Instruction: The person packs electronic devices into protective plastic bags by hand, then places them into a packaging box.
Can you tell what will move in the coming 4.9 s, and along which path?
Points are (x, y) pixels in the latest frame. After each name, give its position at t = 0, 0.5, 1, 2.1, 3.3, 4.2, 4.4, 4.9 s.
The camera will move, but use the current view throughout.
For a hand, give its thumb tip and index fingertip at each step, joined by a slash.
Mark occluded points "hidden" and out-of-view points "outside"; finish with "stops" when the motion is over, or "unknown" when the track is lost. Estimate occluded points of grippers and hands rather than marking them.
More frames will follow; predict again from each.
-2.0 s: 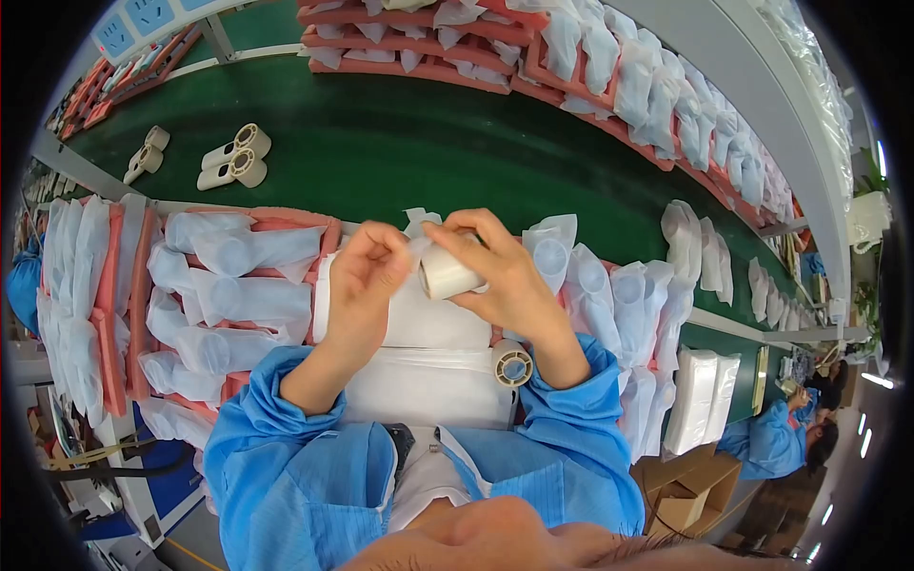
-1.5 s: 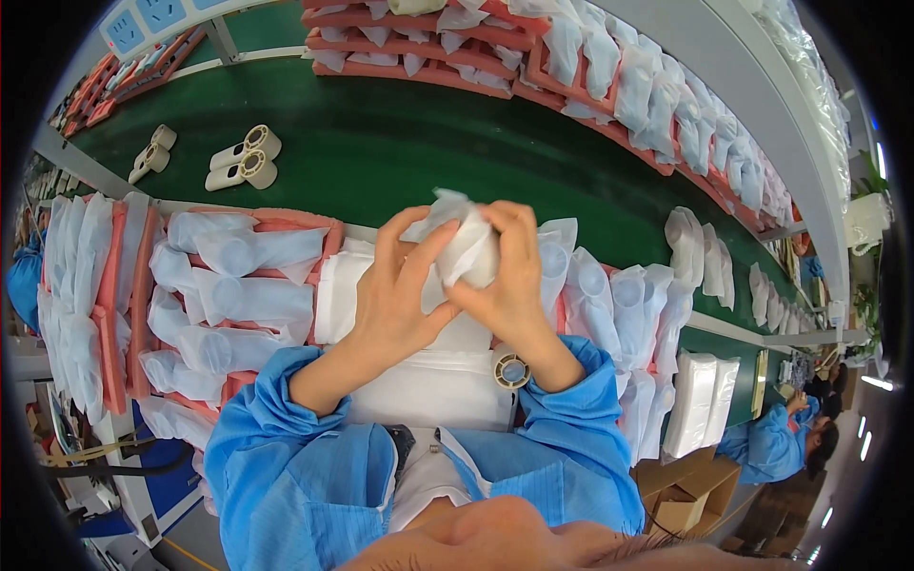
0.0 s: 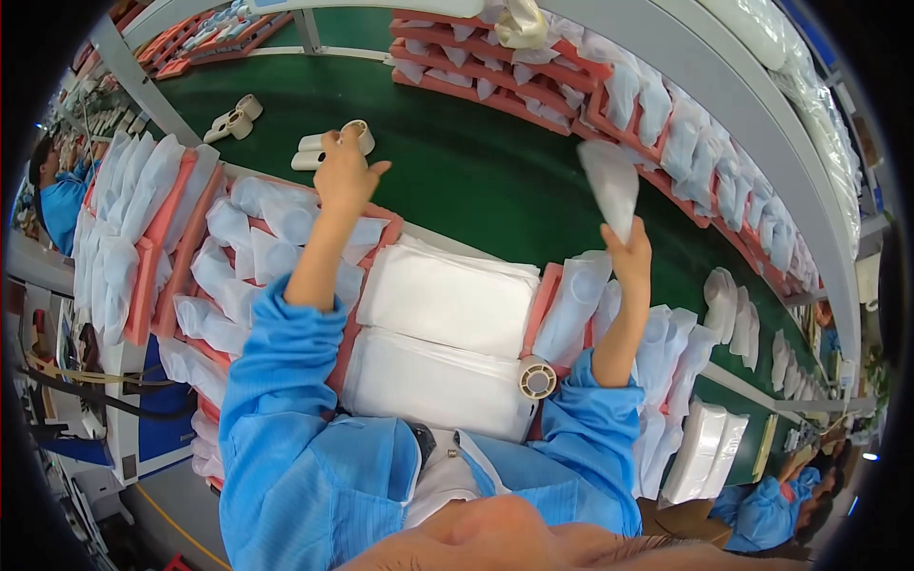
white handheld fan: (611, 186) (684, 270) stops
translucent plastic bag: (611, 186) (684, 270) stops
white handheld fan: (323, 158) (445, 191) (603, 227) (608, 289) (486, 262) (513, 229) (518, 231) (615, 191)
translucent plastic bag: hidden hidden (443, 297) (482, 302) (484, 254) (506, 228) (512, 230) (615, 191)
white handheld fan: (326, 140) (326, 140) (326, 140) (326, 140) (326, 140) (326, 140) (326, 140) (424, 159)
left hand: (381, 162)/(360, 136) (444, 194)/(432, 160) (505, 330)/(506, 308) (495, 288)/(486, 288) (490, 285)/(492, 229) (477, 264)/(462, 254) (470, 241)/(457, 236) (432, 155)/(412, 132)
right hand: (605, 227)/(617, 218) (538, 237)/(563, 191) (586, 238)/(613, 206) (599, 325)/(607, 254) (482, 313)/(507, 233) (521, 261)/(532, 237) (509, 276)/(524, 255) (604, 234)/(623, 222)

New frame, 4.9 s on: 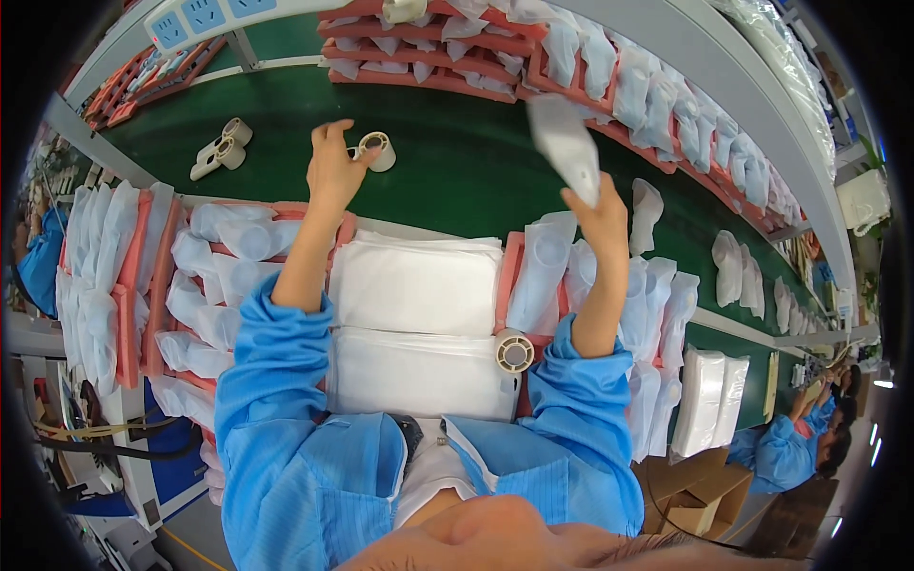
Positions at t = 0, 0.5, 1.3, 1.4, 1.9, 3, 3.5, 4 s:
white handheld fan: (566, 147) (671, 226) stops
translucent plastic bag: (566, 147) (671, 226) stops
white handheld fan: (370, 151) (440, 185) (494, 210) (517, 193) (566, 231) (470, 223) (421, 236) (428, 210)
translucent plastic bag: hidden hidden (435, 290) (435, 290) (413, 286) (454, 197) (425, 223) (430, 211)
left hand: (378, 146)/(354, 127) (449, 205)/(437, 168) (452, 224)/(443, 201) (475, 278)/(472, 259) (469, 292)/(462, 289) (446, 253)/(448, 246) (451, 267)/(442, 213) (440, 251)/(412, 222)
right hand: (565, 194)/(584, 178) (506, 214)/(529, 163) (488, 233)/(505, 196) (511, 214)/(537, 180) (576, 264)/(591, 210) (463, 250)/(479, 176) (447, 290)/(449, 209) (471, 237)/(476, 216)

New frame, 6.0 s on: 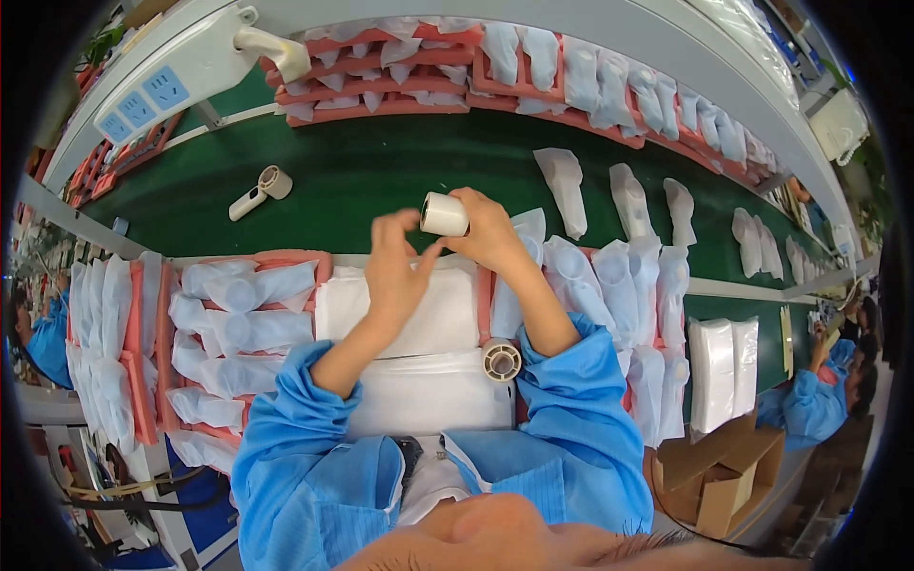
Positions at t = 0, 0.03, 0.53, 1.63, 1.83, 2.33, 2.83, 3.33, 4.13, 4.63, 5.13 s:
white handheld fan: (446, 214) (450, 214) (459, 219) (480, 235) (407, 265) (383, 258) (351, 267) (295, 307) (322, 265) (553, 182) (560, 207)
translucent plastic bag: (421, 311) (421, 311) (395, 311) (409, 302) (383, 285) (375, 235) (375, 255) (342, 288) (347, 256) (553, 182) (560, 207)
white handheld fan: (260, 193) (260, 193) (260, 193) (260, 193) (260, 193) (260, 193) (260, 193) (260, 193) (260, 193) (323, 187) (451, 224)
left hand: (447, 257)/(423, 221) (453, 269)/(433, 236) (461, 310)/(452, 303) (420, 270)/(418, 274) (386, 252)/(389, 255) (420, 287)/(427, 278) (423, 286)/(406, 239) (414, 310)/(392, 258) (381, 254)/(366, 256) (358, 182)/(332, 162) (449, 257)/(431, 220)
right hand: (444, 243)/(448, 194) (447, 243)/(452, 195) (474, 245)/(479, 206) (545, 255)/(534, 203) (478, 283)/(456, 229) (428, 276)/(425, 200) (420, 274)/(428, 206) (420, 311)/(399, 237) (432, 279)/(441, 247) (556, 202)/(575, 179) (453, 249)/(455, 202)

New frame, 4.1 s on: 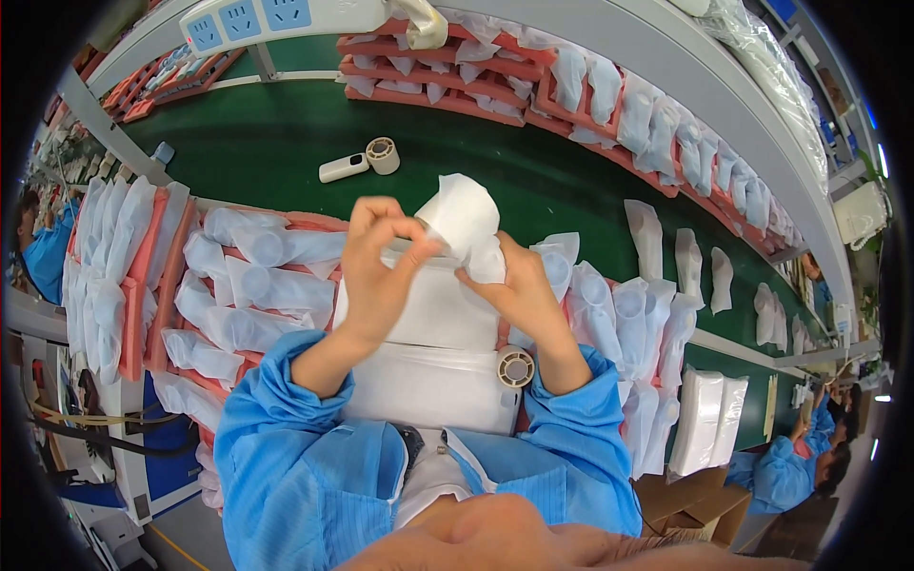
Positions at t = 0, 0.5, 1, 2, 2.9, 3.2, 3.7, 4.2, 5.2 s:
white handheld fan: (466, 226) (594, 209) (637, 235) stops
translucent plastic bag: (466, 226) (594, 209) (637, 235) stops
white handheld fan: (361, 163) (367, 163) (494, 227) (529, 263) (480, 243) (465, 253) (487, 245) (423, 250) (440, 235)
translucent plastic bag: hidden (432, 303) (432, 303) (459, 275) (464, 200) (443, 200) (468, 222) (429, 235) (436, 233)
left hand: (433, 239)/(416, 238) (401, 167)/(380, 141) (482, 258)/(472, 219) (453, 253)/(452, 258) (429, 218)/(431, 218) (417, 200)/(425, 200) (477, 293)/(488, 282) (445, 273)/(434, 227) (389, 215)/(379, 207)
right hand: (467, 275)/(482, 247) (586, 229)/(608, 212) (487, 251)/(498, 208) (535, 292)/(535, 236) (486, 260)/(484, 209) (470, 266)/(460, 215) (476, 256)/(501, 197) (447, 295)/(453, 223) (482, 276)/(491, 252)

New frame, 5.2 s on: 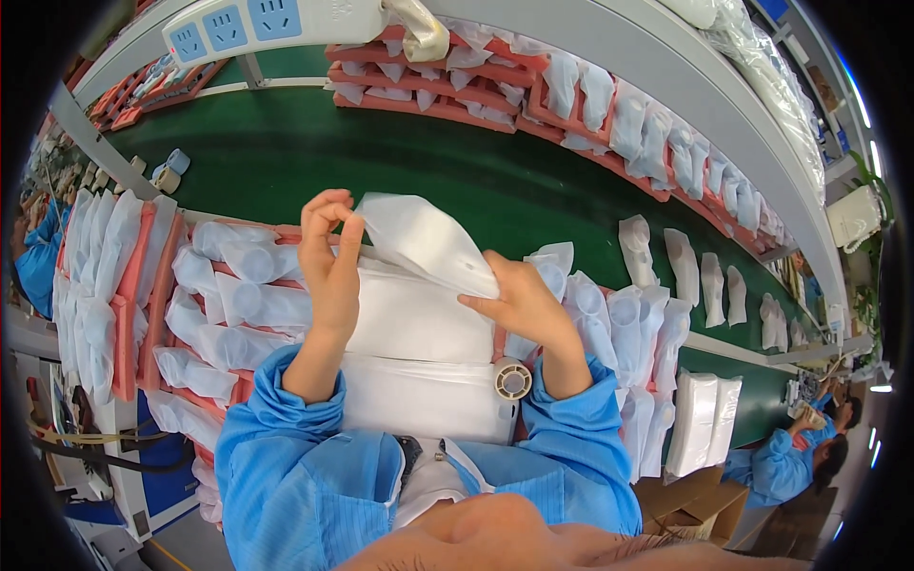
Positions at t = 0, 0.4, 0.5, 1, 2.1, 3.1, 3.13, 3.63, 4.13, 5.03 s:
white handheld fan: (430, 246) (582, 211) (587, 213) (614, 234) stops
translucent plastic bag: (426, 243) (582, 211) (587, 213) (614, 234) stops
bagged blue handheld fan: (550, 271) (550, 271) (550, 271) (550, 271) (554, 287) (561, 289) (561, 290) (563, 299) (556, 301) (554, 302)
left hand: (379, 230)/(369, 222) (464, 304)/(460, 297) (463, 318)/(459, 310) (461, 320)/(459, 313) (457, 320)/(454, 314) (526, 265)/(522, 249) (528, 263)/(523, 248) (533, 261)/(539, 265) (546, 265)/(536, 270) (558, 255)/(547, 263)
right hand: (474, 289)/(483, 264) (579, 237)/(593, 229) (585, 236)/(599, 224) (520, 276)/(520, 249) (554, 256)/(545, 239) (549, 245)/(542, 231) (548, 245)/(542, 231) (550, 249)/(543, 239) (563, 233)/(560, 227) unknown

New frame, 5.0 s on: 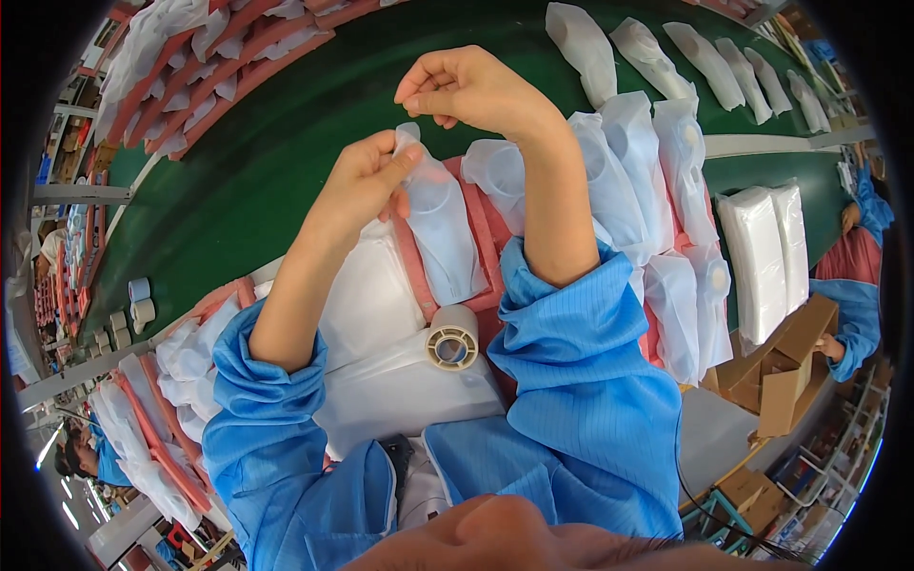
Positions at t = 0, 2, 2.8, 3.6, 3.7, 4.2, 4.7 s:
left hand: (420, 143)/(423, 157) (403, 155)/(374, 112) (345, 187)/(327, 155) (405, 136)/(405, 158) (402, 136)/(404, 157) (390, 142)/(397, 154) (387, 155)/(385, 164)

